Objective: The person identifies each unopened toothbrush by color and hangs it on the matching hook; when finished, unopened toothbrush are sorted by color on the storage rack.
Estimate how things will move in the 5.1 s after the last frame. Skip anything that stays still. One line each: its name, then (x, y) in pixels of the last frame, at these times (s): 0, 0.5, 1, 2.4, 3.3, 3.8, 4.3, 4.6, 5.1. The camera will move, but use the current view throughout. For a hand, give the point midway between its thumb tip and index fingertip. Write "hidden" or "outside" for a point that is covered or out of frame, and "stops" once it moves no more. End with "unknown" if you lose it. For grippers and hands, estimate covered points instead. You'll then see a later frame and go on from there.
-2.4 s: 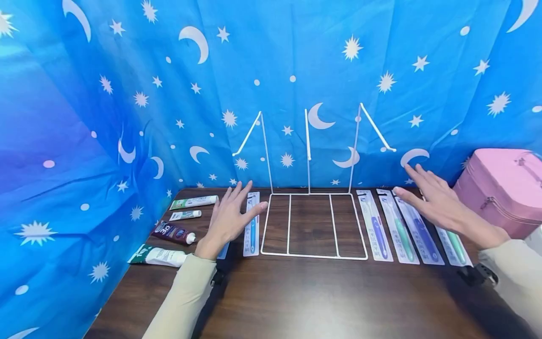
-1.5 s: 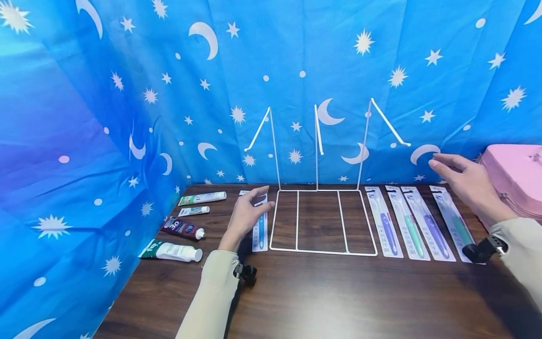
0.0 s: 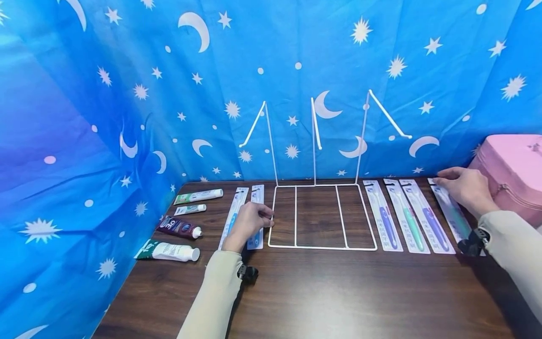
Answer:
green toothbrush in packaging: (454, 216) (452, 215) (450, 214) (437, 174) (424, 188) (408, 186) (391, 163) (385, 155) (378, 143)
right hand: (441, 176) (447, 184) (445, 188) (446, 141) (428, 153) (412, 155) (401, 142) (396, 135) (388, 126)

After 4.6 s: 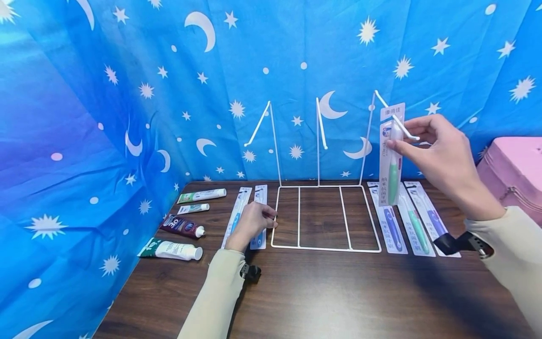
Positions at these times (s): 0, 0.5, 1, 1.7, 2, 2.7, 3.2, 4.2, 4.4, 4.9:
green toothbrush in packaging: (391, 155) (383, 144) (380, 141) stops
purple toothbrush in packaging: (431, 218) (431, 218) (431, 218) (431, 218) (431, 218) (431, 218) (441, 215) (451, 194) (455, 183) (468, 163)
right hand: (402, 135) (394, 127) (391, 127) (422, 152) (428, 163) (427, 188) (430, 193) (439, 163) (442, 155) (450, 136)

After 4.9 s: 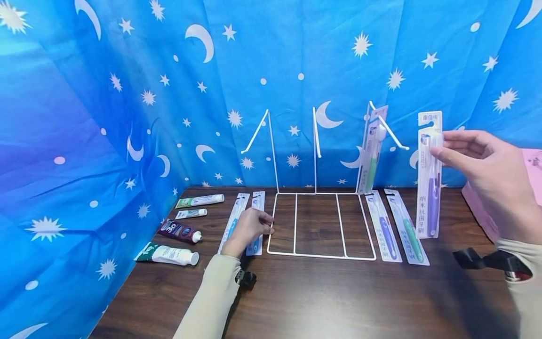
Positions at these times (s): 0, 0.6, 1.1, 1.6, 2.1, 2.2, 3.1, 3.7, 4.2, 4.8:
purple toothbrush in packaging: (429, 175) (425, 187) (419, 203) (402, 196) (386, 174) (384, 171) (380, 169) (396, 191) (388, 194) (332, 200)
right hand: (440, 147) (440, 153) (429, 167) (412, 171) (399, 155) (398, 153) (394, 151) (410, 171) (401, 178) (340, 178)

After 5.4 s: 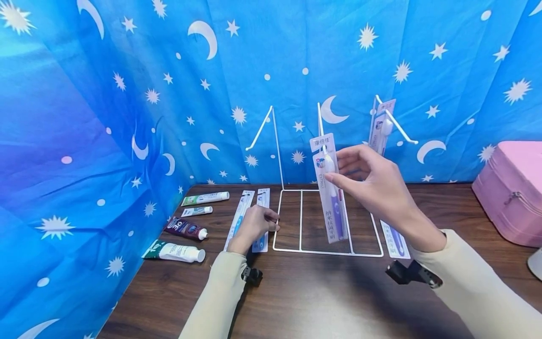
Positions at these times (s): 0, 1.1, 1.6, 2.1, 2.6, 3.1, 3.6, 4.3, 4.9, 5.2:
purple toothbrush in packaging: (329, 188) (321, 155) stops
green toothbrush in packaging: (416, 226) (416, 226) (416, 226) (416, 226) (416, 226) (416, 226) (419, 221) (420, 219) (422, 212) (423, 203)
right hand: (336, 167) (330, 143) (343, 155) (392, 156) (418, 162) (416, 184) (410, 195) (414, 197) (419, 185) (421, 178)

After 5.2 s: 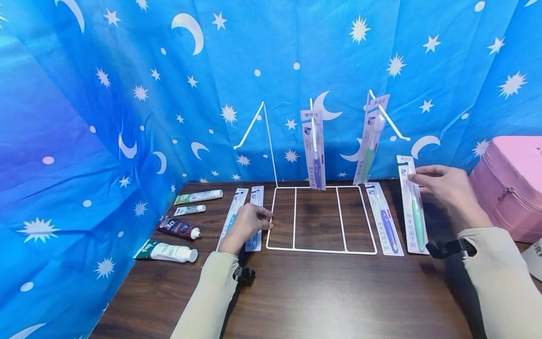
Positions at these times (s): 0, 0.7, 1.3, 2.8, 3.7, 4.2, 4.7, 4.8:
green toothbrush in packaging: (412, 204) (410, 186) (421, 191) (382, 169) (375, 151) stops
right hand: (415, 174) (425, 149) (437, 145) (398, 143) (392, 134) (399, 143) (392, 165) (389, 170)

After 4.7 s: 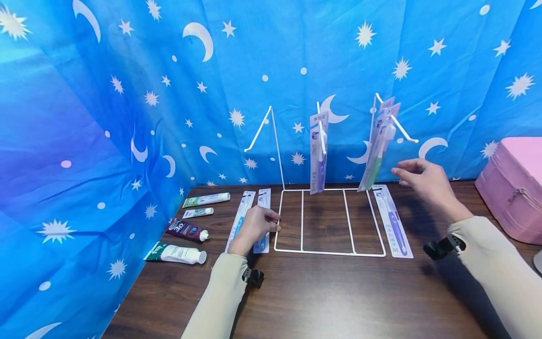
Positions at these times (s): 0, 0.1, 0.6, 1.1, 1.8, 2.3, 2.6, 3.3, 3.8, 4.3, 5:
purple toothbrush in packaging: (393, 221) (393, 221) (393, 221) (395, 222) (414, 220) (426, 203) (434, 193) (422, 187) (364, 202) (346, 203) (331, 180)
right hand: (399, 167) (396, 172) (390, 192) (392, 195) (409, 186) (430, 171) (443, 161) (433, 154) (366, 172) (344, 171) (334, 160)

